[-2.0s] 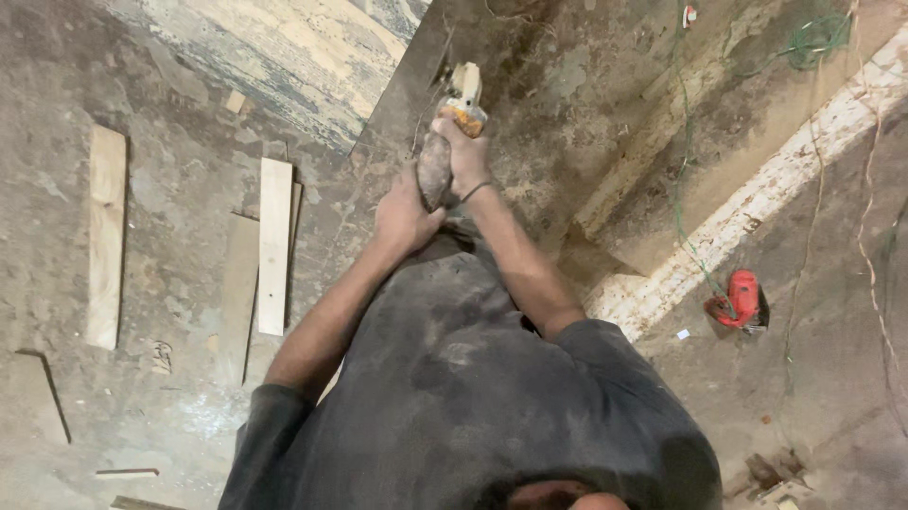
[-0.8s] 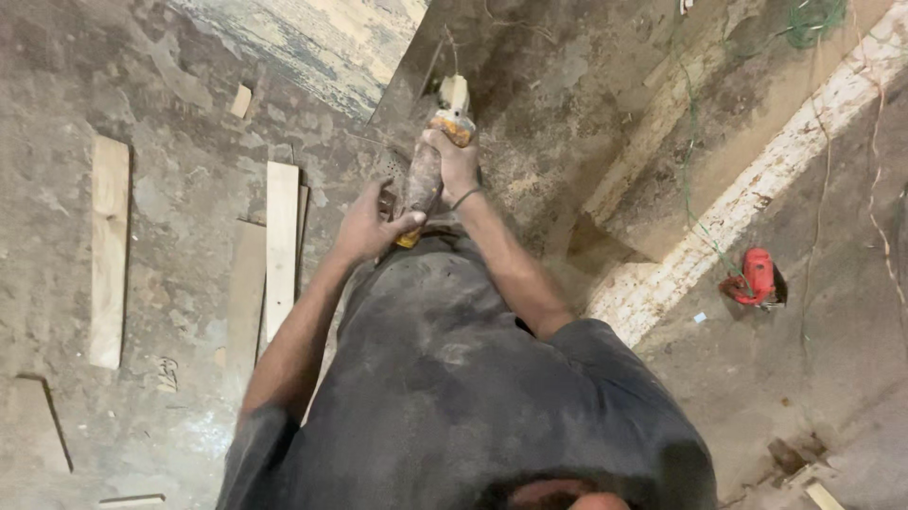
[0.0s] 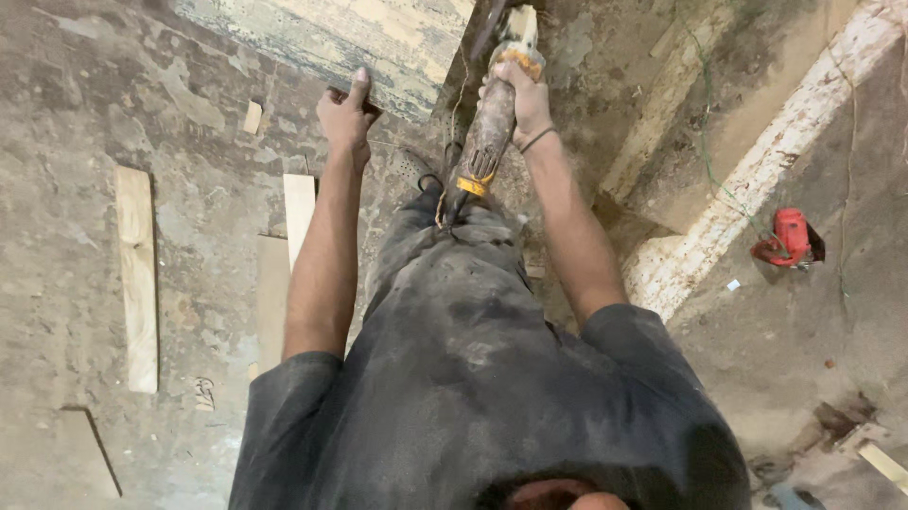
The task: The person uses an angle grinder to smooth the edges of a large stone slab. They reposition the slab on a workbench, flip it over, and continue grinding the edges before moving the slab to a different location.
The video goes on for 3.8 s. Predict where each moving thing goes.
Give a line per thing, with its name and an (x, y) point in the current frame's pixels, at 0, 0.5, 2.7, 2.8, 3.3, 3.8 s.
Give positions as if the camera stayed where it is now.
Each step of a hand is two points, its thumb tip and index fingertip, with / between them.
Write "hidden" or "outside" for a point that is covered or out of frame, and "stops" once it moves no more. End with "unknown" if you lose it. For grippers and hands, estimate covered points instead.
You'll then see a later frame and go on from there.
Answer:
yellow angle grinder: (497, 108) (487, 97) (440, 215) (445, 206) (462, 156) (493, 74)
large grey marbled slab: (355, 40) (368, 60) hidden (413, 103) (375, 65) (358, 42)
right hand: (498, 70)/(495, 68) (492, 49)/(488, 49) (440, 191)/(441, 179) (444, 179)/(444, 168) (463, 129)/(463, 120) (496, 39)/(494, 37)

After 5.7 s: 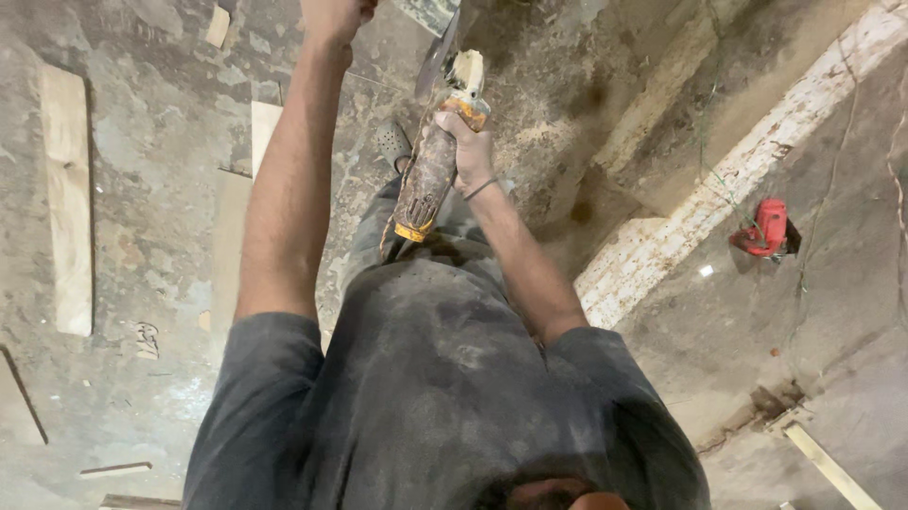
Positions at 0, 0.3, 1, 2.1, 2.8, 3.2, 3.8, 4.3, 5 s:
yellow angle grinder: (438, 149) (480, 77) outside outside outside outside outside outside outside
large grey marbled slab: (428, 11) outside outside stops
left hand: outside outside/(349, 2) (364, 6)/outside outside outside outside outside outside (209, 127)/(237, 138)
right hand: (440, 119)/(444, 109) (485, 42)/(482, 32) outside outside outside outside outside outside outside

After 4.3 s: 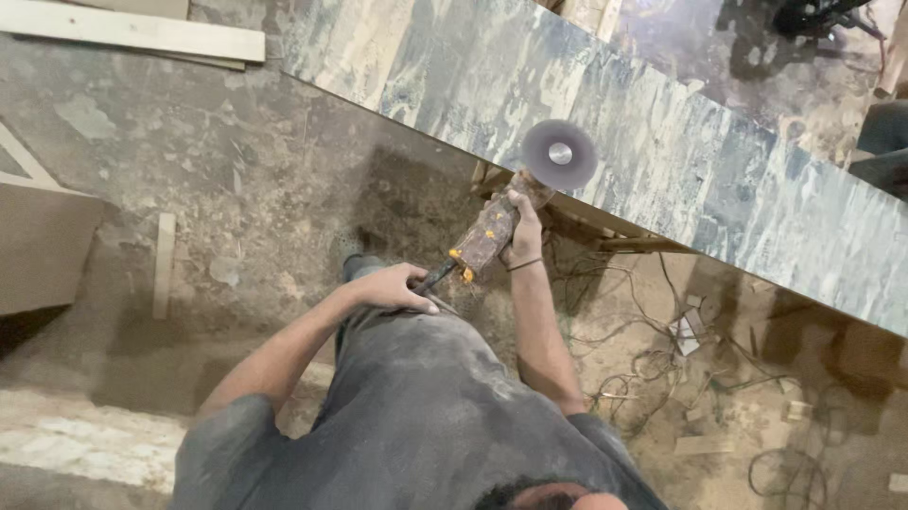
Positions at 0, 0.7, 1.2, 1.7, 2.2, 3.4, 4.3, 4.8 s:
yellow angle grinder: (505, 213) (439, 57) outside outside outside outside stops
large grey marbled slab: (624, 142) (624, 142) (624, 142) (624, 142) (624, 142) (594, 133) (635, 159) (766, 226)
left hand: (430, 307)/(425, 290) outside outside (452, 22)/outside (445, 33)/outside (428, 27)/outside (702, 154)/(707, 113) (736, 160)/(717, 131)
right hand: (513, 191)/(500, 192) (464, 48)/(453, 51) outside outside outside (574, 208)/(594, 220) (689, 377)/(682, 375) (772, 357)/(764, 353)

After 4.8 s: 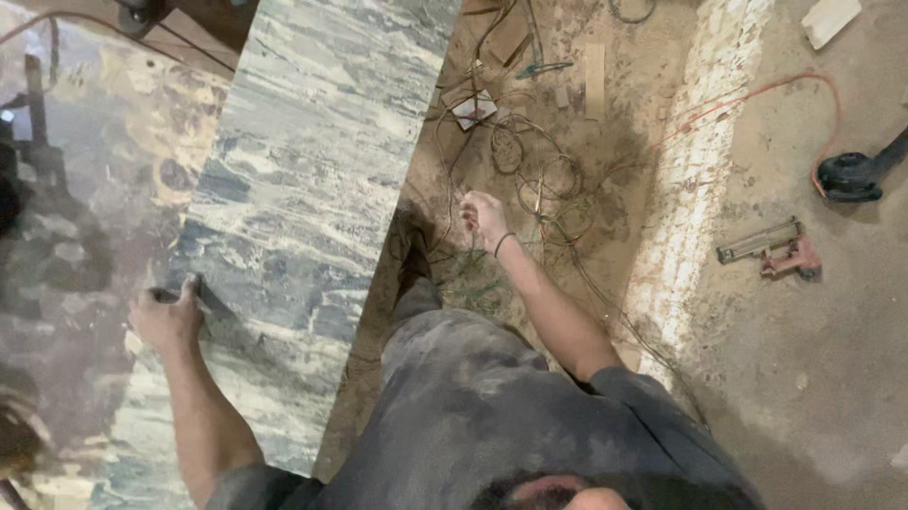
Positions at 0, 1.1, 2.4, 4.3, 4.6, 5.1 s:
large grey marbled slab: (291, 241) (385, 109) outside outside outside outside
left hand: (206, 268)/(169, 287) (270, 228)/(248, 240) (494, 118)/(482, 134) outside outside outside
right hand: (465, 187)/(461, 187) (485, 109)/(483, 147) outside outside outside outside

